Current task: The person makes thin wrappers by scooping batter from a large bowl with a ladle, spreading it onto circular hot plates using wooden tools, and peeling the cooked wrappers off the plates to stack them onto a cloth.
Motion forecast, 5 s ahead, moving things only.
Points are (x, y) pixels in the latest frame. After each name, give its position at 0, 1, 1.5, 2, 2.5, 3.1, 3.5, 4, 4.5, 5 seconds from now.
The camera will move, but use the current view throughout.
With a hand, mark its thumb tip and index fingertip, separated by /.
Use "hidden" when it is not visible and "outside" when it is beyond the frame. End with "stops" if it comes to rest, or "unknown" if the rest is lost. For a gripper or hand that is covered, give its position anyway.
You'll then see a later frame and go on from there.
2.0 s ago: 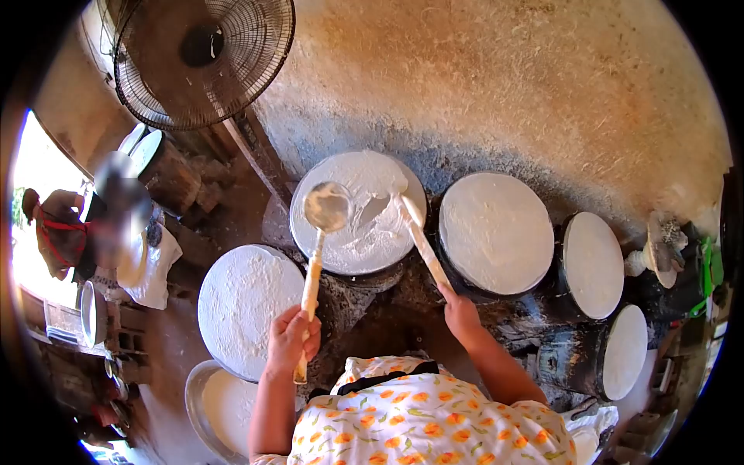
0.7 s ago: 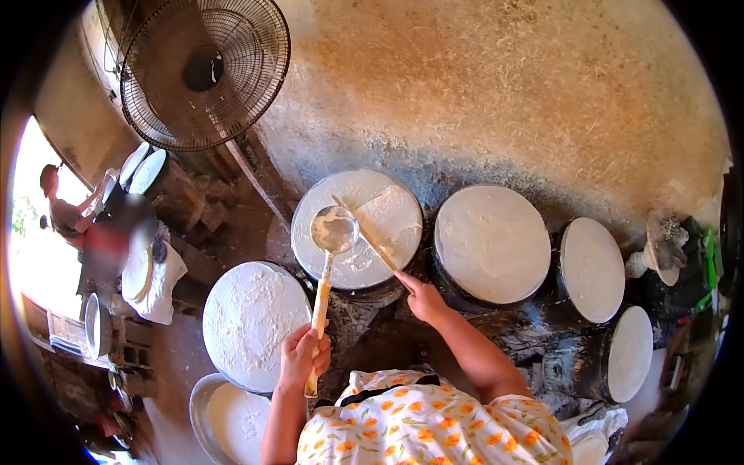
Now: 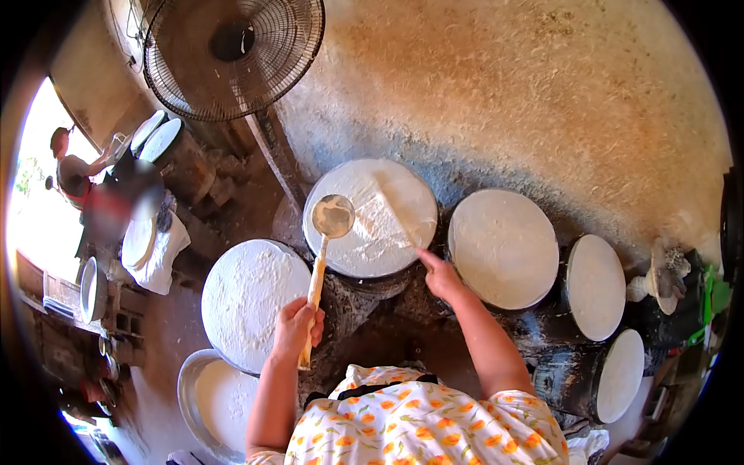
metal ladle with wooden handle: (320, 265) (308, 297) (206, 297) (189, 397) (245, 418) (264, 417) stops
long flat wooden spatula: (403, 228) (397, 244) (360, 292) (378, 223) (370, 199) (363, 214) (345, 277) (399, 326) (386, 345) (380, 310)
thin round white wrapper: (256, 305) (256, 305) (256, 305) (256, 305) (256, 305) (256, 305) (256, 305) (256, 305) (258, 306) (207, 292)
left hand: (313, 305)/(318, 315) (284, 339)/(305, 334) (203, 357)/(219, 339) (199, 414)/(203, 403) (247, 426)/(251, 426) (262, 422)/(266, 420) (253, 409)/(244, 408) (292, 349)/(276, 335) (298, 348)/(287, 337) (193, 332)/(196, 340)
right hand: (434, 274)/(421, 251) (428, 313)/(419, 288) (412, 340)/(394, 320) (396, 256)/(387, 226) (395, 225)/(381, 210) (392, 245)/(374, 224) (385, 309)/(366, 281) (458, 355)/(437, 333) (449, 365)/(427, 351) (440, 360)/(420, 333)

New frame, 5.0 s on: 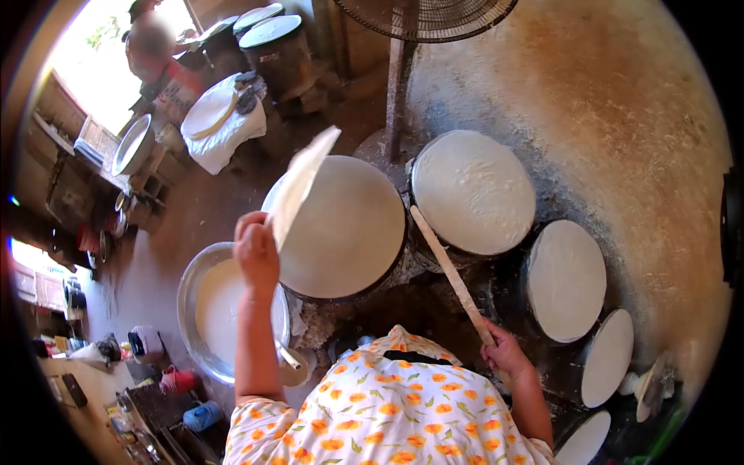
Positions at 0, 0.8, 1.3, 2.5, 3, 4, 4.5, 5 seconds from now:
metal ladle with wooden handle: (280, 349) (280, 349) (280, 349) (280, 349) (280, 349) (168, 318) (148, 343) (200, 286)
long flat wooden spatula: (456, 282) (498, 374) outside outside (444, 352) (341, 268) (312, 275) (279, 255)
thin round white wrapper: (298, 188) (422, 302) outside outside hidden hidden hidden hidden
left hand: (270, 225)/(270, 235) (389, 355)/(400, 355) outside (420, 406)/(424, 401) (288, 367)/(299, 371) (176, 344)/(183, 340) (164, 378)/(169, 374) (225, 344)/(227, 351)
right hand: (486, 353)/(480, 320) (461, 429)/(483, 408) outside outside (449, 416)/(459, 396) (393, 326)/(383, 302) (379, 327)/(360, 303) (366, 313)/(336, 303)

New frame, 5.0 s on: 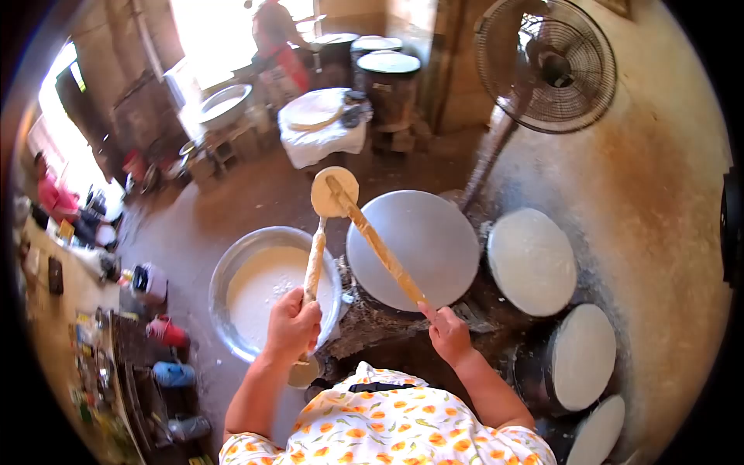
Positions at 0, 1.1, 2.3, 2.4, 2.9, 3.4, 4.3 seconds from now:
metal ladle with wooden handle: (319, 244) (436, 205) (358, 215) (355, 214) (348, 210) (347, 200) (357, 195)
long flat wooden spatula: (384, 252) (468, 282) (447, 274) (433, 262) (448, 257) (444, 244) (439, 251)
left hand: (317, 305)/(316, 311) (383, 240)/(397, 220) (340, 256)/(341, 266) (338, 256)/(340, 266) (324, 254)/(332, 257) (330, 248)/(338, 247) (341, 248)/(350, 245)
right hand: (436, 326)/(422, 306) (468, 369)/(473, 346) (444, 317)/(447, 293) (434, 302)/(435, 278) (449, 296)/(449, 273) (449, 297)/(446, 273) (469, 297)/(455, 274)

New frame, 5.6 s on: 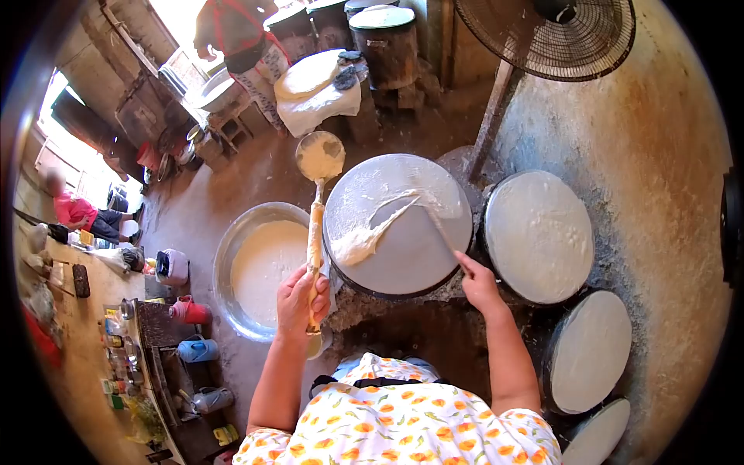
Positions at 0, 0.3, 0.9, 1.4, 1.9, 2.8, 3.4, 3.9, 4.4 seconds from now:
metal ladle with wooden handle: (316, 216) (315, 223) (280, 248) (282, 255) (302, 244) (326, 229) (327, 235) (328, 240) (315, 255)
long flat wooden spatula: (448, 244) (423, 308) (409, 317) (407, 320) (389, 332) (449, 237) (445, 239) (460, 258) (435, 244)
left hand: (309, 273)/(321, 263) (303, 282)/(317, 272) (264, 300)/(271, 302) (264, 301)/(274, 302) (281, 296)/(289, 300) (304, 288)/(314, 286) unknown
right hand: (468, 283)/(457, 260) (471, 349)/(455, 331) (414, 383)/(407, 363) (407, 387)/(405, 366) (407, 391)/(400, 373) (464, 292)/(461, 270) (463, 299)/(458, 271) (459, 319)/(460, 292) (447, 301)/(440, 273)

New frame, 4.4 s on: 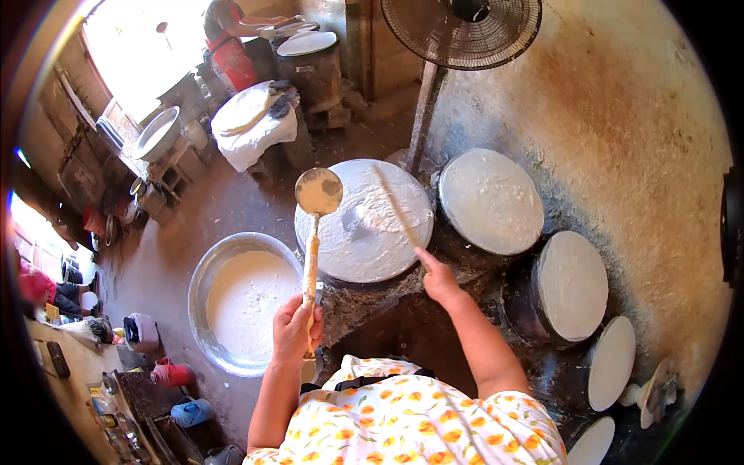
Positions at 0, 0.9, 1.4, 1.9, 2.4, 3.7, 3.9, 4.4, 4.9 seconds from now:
metal ladle with wooden handle: (312, 249) (306, 257) (303, 257) (311, 274) (285, 285) (256, 313) (269, 322) (291, 328) (296, 328)
long flat wooden spatula: (406, 226) (385, 258) (398, 274) (397, 284) (358, 234) (353, 263) (372, 263) (432, 270) (457, 271)
left hand: (309, 304)/(315, 307) (304, 304)/(309, 312) (303, 300)/(307, 305) (311, 318)/(314, 324) (273, 340)/(284, 330) (254, 332)/(256, 331) (265, 332)/(268, 333) (295, 342)/(300, 343) (328, 351)/(332, 352)
right hand: (431, 273)/(417, 249) (420, 290)/(403, 267) (444, 313)/(427, 293) (421, 335)/(412, 311) (408, 315)/(394, 294) (390, 316)/(374, 288) (397, 330)/(386, 300) (447, 335)/(443, 308) (478, 324)/(470, 302)

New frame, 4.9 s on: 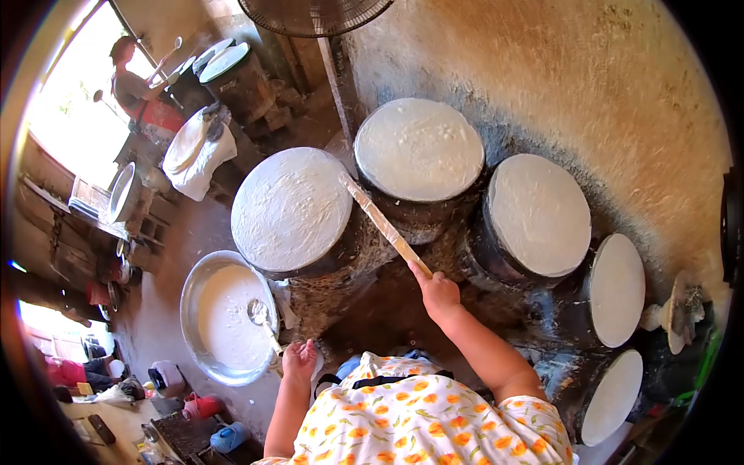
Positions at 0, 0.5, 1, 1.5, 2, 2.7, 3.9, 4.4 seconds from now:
long flat wooden spatula: (389, 232) (396, 244) (507, 302) (606, 340) (589, 355) (623, 308) (597, 319) (571, 343)
left hand: (297, 343)/(301, 343) (307, 314)/(311, 314) (354, 302)/(356, 302) (425, 317)/(425, 317) (448, 321)/(452, 321) (415, 305)/(417, 305) (439, 310)/(441, 310) (454, 322)/(457, 322)
right hand: (431, 283)/(412, 261) (429, 304)/(413, 277) (477, 371)/(495, 348) (573, 379)/(592, 363) (560, 395)/(578, 378) (605, 343)/(620, 327) (570, 381)/(589, 361) (554, 402)/(568, 382)

